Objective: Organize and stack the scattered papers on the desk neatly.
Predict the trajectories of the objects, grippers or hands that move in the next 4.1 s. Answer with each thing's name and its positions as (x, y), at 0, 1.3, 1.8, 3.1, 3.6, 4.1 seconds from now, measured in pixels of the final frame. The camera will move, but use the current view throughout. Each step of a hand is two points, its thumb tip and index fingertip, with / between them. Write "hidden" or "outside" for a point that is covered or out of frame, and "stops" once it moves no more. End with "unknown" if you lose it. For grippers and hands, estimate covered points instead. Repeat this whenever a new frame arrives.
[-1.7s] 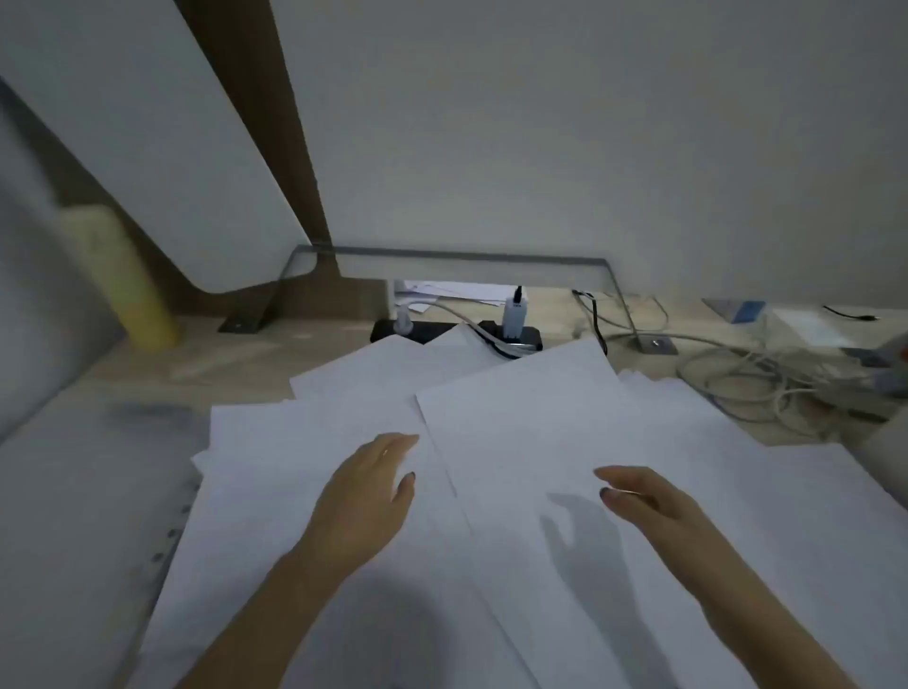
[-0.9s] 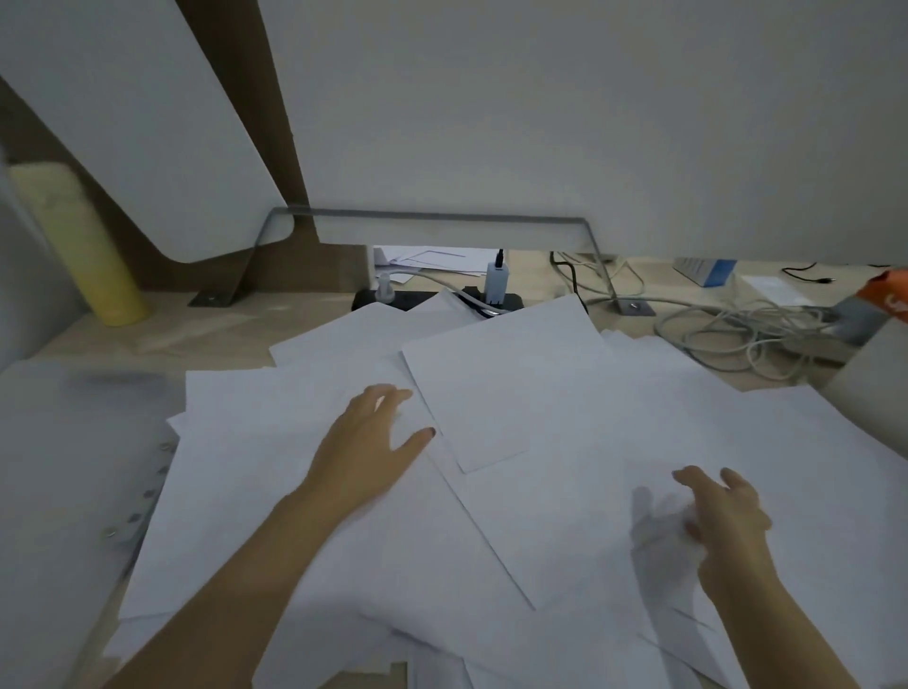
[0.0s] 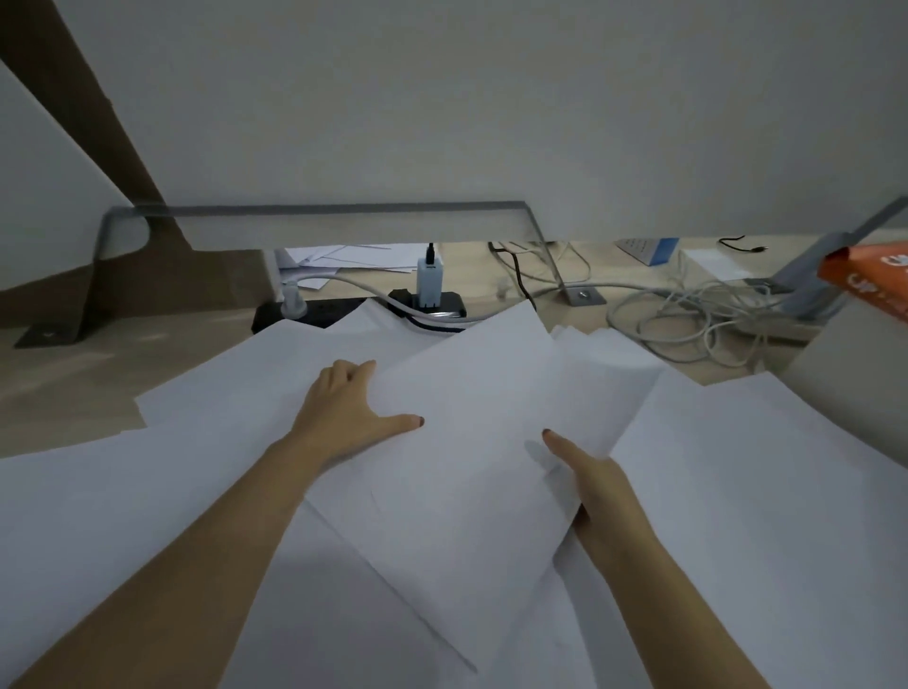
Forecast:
stack of white paper sheets: (468, 469) (316, 570) (309, 589) (260, 519) (248, 568) (236, 621)
left hand: (422, 414)/(376, 355) (48, 650)/(37, 615) outside/(33, 666) outside unknown
right hand: (540, 435)/(538, 430) (370, 525)/(374, 524) (335, 528)/(362, 476) (425, 545)/(424, 515) (333, 569)/(333, 550) (286, 643)/(270, 630)

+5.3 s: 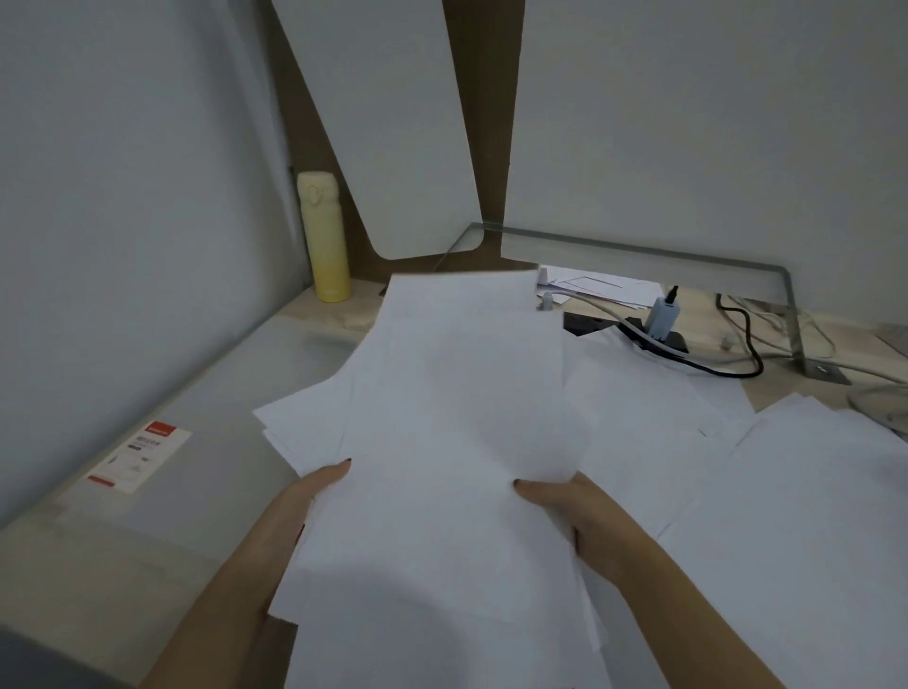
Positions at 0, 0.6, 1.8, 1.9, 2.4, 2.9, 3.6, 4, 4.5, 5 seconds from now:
stack of white paper sheets: (440, 476) (447, 389) (590, 512) (590, 534) (593, 552) (684, 542) (590, 539) (647, 508) (622, 524) (629, 538)
left hand: (347, 464)/(371, 465) (223, 382)/(262, 367) (475, 468)/(493, 477) (478, 477)/(481, 485) (491, 487)/(486, 494) (486, 467)/(500, 464) (482, 462)/(494, 453) (489, 425)/(511, 430) (497, 493)/(505, 493) (557, 453)/(550, 456)
right hand: (508, 489)/(499, 465) (541, 429)/(535, 412) (724, 475)/(702, 473) (688, 502)/(669, 502) (702, 530)/(721, 566) (841, 575)/(822, 558) (641, 475)/(649, 471) (741, 486)/(729, 478) (719, 494)/(713, 493) (745, 547)/(761, 527)

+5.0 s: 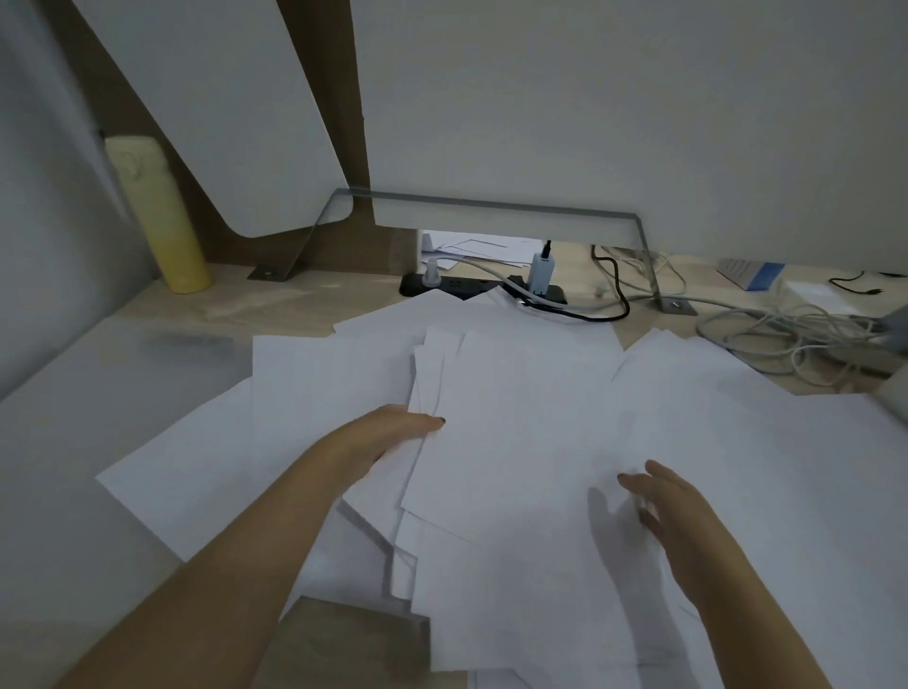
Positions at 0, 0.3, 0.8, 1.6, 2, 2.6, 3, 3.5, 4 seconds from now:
stack of white paper sheets: (518, 490) (537, 493) (528, 332) (537, 340) (537, 372) (543, 375) (561, 345) (563, 401) (683, 511)
left hand: (443, 421)/(442, 424) (455, 455)/(458, 423) (427, 372)/(417, 321) (456, 275)/(431, 260) (442, 328)/(425, 322) (455, 357)/(436, 346) (473, 306)/(441, 284) (464, 370)/(455, 350) (578, 435)/(604, 455)
right hand: (616, 477)/(632, 455) (643, 477)/(638, 471) (631, 382)/(606, 367) (631, 336)/(608, 292) (651, 427)/(598, 355) (670, 434)/(607, 368) (690, 413)/(626, 354) (649, 450)/(606, 398) (777, 466)/(778, 459)

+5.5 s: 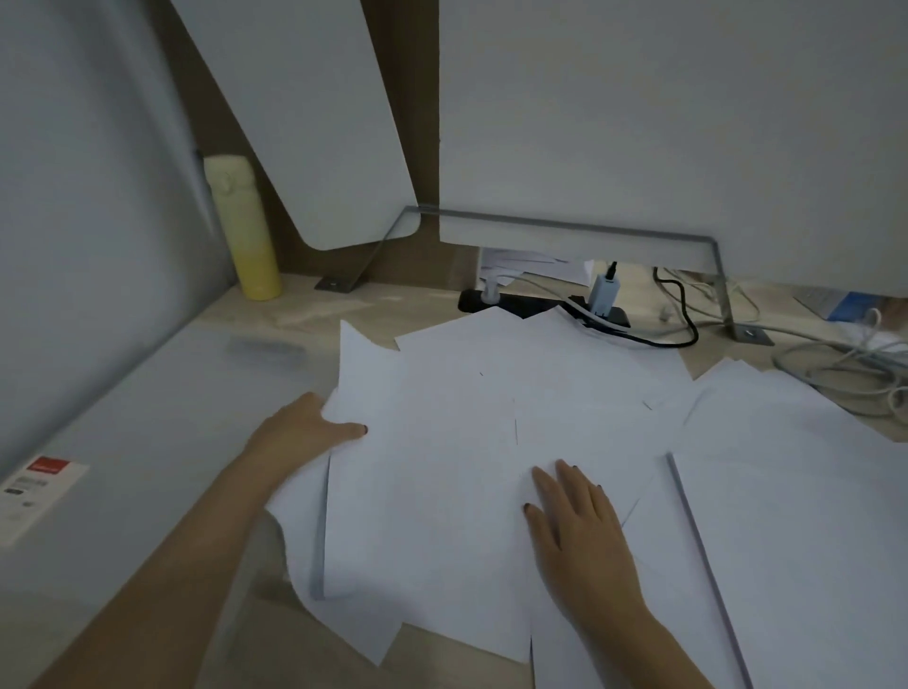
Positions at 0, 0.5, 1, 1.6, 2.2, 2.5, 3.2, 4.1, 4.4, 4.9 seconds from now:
small stack of white paper sheets: (411, 490) (439, 494) (437, 509) (450, 531) (427, 518) (427, 565) (449, 475) (370, 322) (449, 427) (636, 568)
left hand: (367, 426)/(330, 412) (412, 472)/(388, 444) (387, 473)/(374, 444) (415, 475)/(404, 461) (302, 496)/(302, 509) (340, 547)/(404, 524) (403, 494)/(400, 484) (340, 396)/(345, 370) (380, 445)/(372, 408) (461, 558)/(444, 529)
right hand: (540, 507)/(536, 458) (546, 501)/(541, 460) (546, 501)/(541, 460) (552, 502)/(543, 468) (555, 506)/(544, 477) (555, 505)/(545, 476) (561, 509)/(550, 475) (545, 448)/(428, 481) (587, 383)/(544, 378) (734, 287)/(699, 284)

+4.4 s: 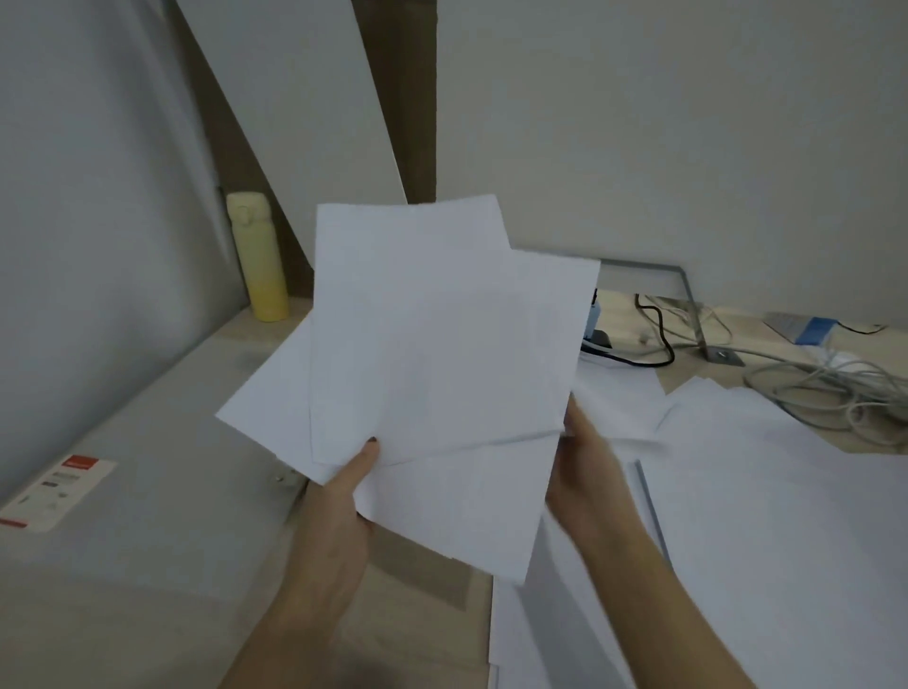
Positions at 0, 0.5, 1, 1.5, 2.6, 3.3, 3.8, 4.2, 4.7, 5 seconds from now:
small stack of white paper sheets: (433, 376) (531, 435) (462, 490) (460, 494) (462, 364) (485, 398) (502, 396) (564, 429) (801, 614) (812, 652)
left hand: (381, 438)/(374, 408) (451, 542)/(436, 521) (348, 440)/(377, 444) (394, 450)/(404, 468) (410, 397)/(403, 362) (417, 317)/(407, 295) (442, 389)/(418, 365) (476, 376)/(483, 363) (701, 541)/(707, 564) (702, 572)/(686, 571)
right hand: (560, 386)/(523, 382) (668, 302)/(643, 301) (554, 424)/(549, 437) (527, 450)/(547, 454) (553, 411)/(537, 381) (588, 376)/(552, 348) (575, 447)/(544, 418) (636, 426)/(634, 426) outside outside

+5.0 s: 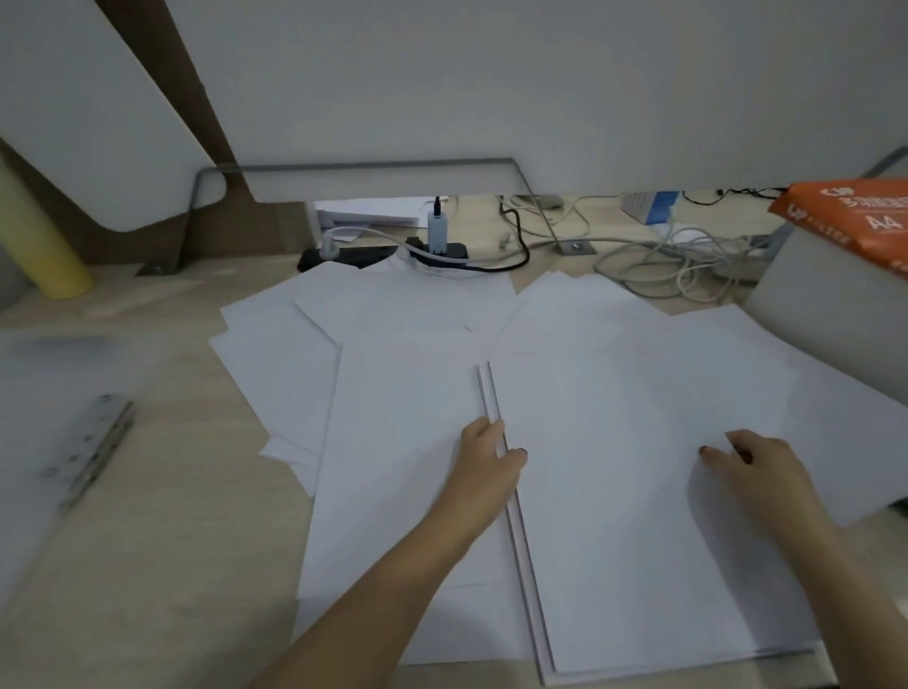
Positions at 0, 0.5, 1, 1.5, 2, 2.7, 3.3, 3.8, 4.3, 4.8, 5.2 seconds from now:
small stack of white paper sheets: (624, 497) (616, 499) (589, 469) stops
loose bunch of white paper sheets: (390, 405) (390, 405) (390, 405) (390, 405) (393, 408) (394, 406) (342, 403) (288, 429) (161, 375) (286, 477) (330, 442)
left hand: (517, 455)/(512, 457) (530, 443)/(505, 406) (485, 428)/(477, 395) (276, 375)/(277, 382) (324, 396)/(327, 388) (343, 420)/(340, 403) (270, 420)/(273, 388) (196, 444)/(193, 414) (32, 415)/(27, 385) (143, 498)/(169, 465) (118, 503)/(152, 476)
right hand: (705, 449)/(710, 460) (684, 453)/(702, 442) (691, 444)/(705, 422) (461, 406)/(464, 375) (454, 417)/(455, 386) (477, 420)/(464, 385) (469, 428)/(455, 388) (471, 423)/(494, 379) (318, 401)/(352, 379) (378, 473)/(370, 472) (451, 405)/(452, 400)

